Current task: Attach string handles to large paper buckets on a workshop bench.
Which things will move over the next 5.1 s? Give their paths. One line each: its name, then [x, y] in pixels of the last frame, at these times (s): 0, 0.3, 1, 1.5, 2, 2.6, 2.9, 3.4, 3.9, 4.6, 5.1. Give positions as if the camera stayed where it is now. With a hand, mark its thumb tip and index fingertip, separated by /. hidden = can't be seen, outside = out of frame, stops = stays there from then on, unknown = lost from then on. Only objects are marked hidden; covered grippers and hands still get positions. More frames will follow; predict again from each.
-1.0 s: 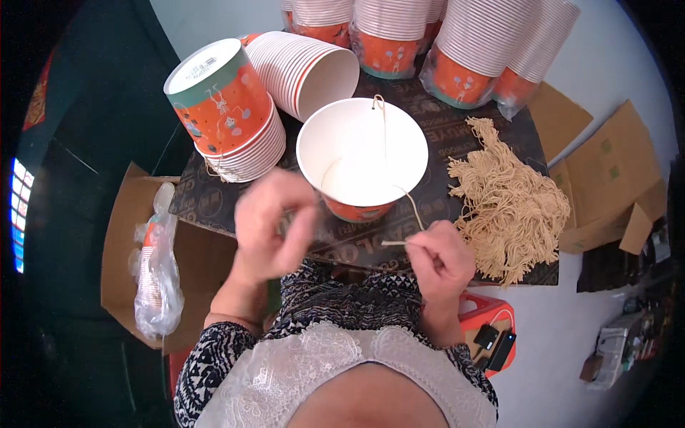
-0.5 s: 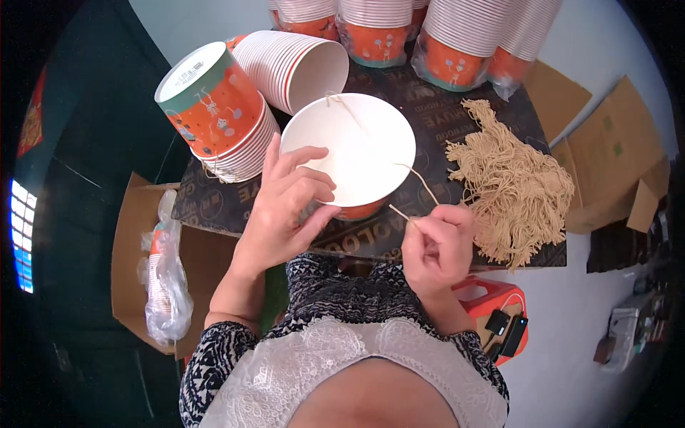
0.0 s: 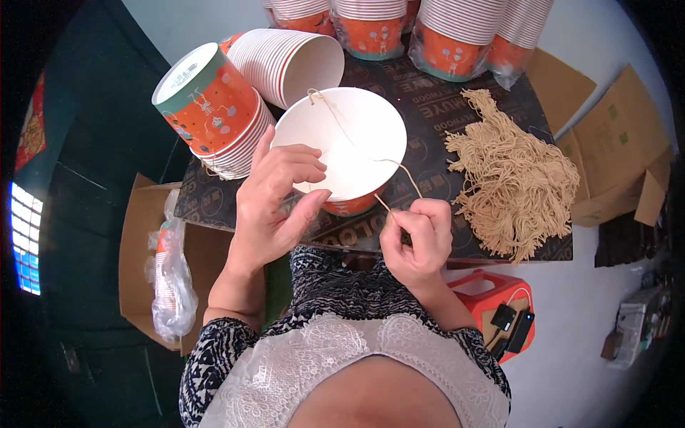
left hand: [325, 191]/[319, 180] [324, 189]/[320, 182] [349, 182]/[367, 168] [357, 179]/[355, 176] [358, 186]/[352, 184] [372, 182]/[360, 187] [376, 174]/[362, 177] [386, 187]/[390, 181] [385, 176]/[385, 177] [386, 178]/[385, 172] [389, 180]/[390, 175]
right hand: [393, 214]/[396, 214] [389, 214]/[392, 212] [381, 201]/[386, 204] [381, 198]/[389, 194] [387, 206]/[393, 200] [398, 185]/[399, 173] [401, 181]/[402, 172] [401, 173]/[407, 164] [414, 167]/[420, 159] [399, 176]/[401, 164] [401, 185]/[406, 179]

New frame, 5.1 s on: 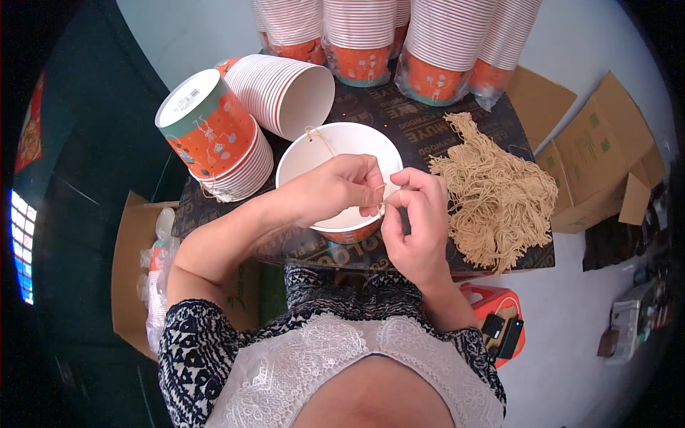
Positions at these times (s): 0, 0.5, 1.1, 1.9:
left hand: [378, 204]/[378, 199] [375, 217]/[373, 210] [365, 208]/[363, 201] [371, 206]/[366, 202]

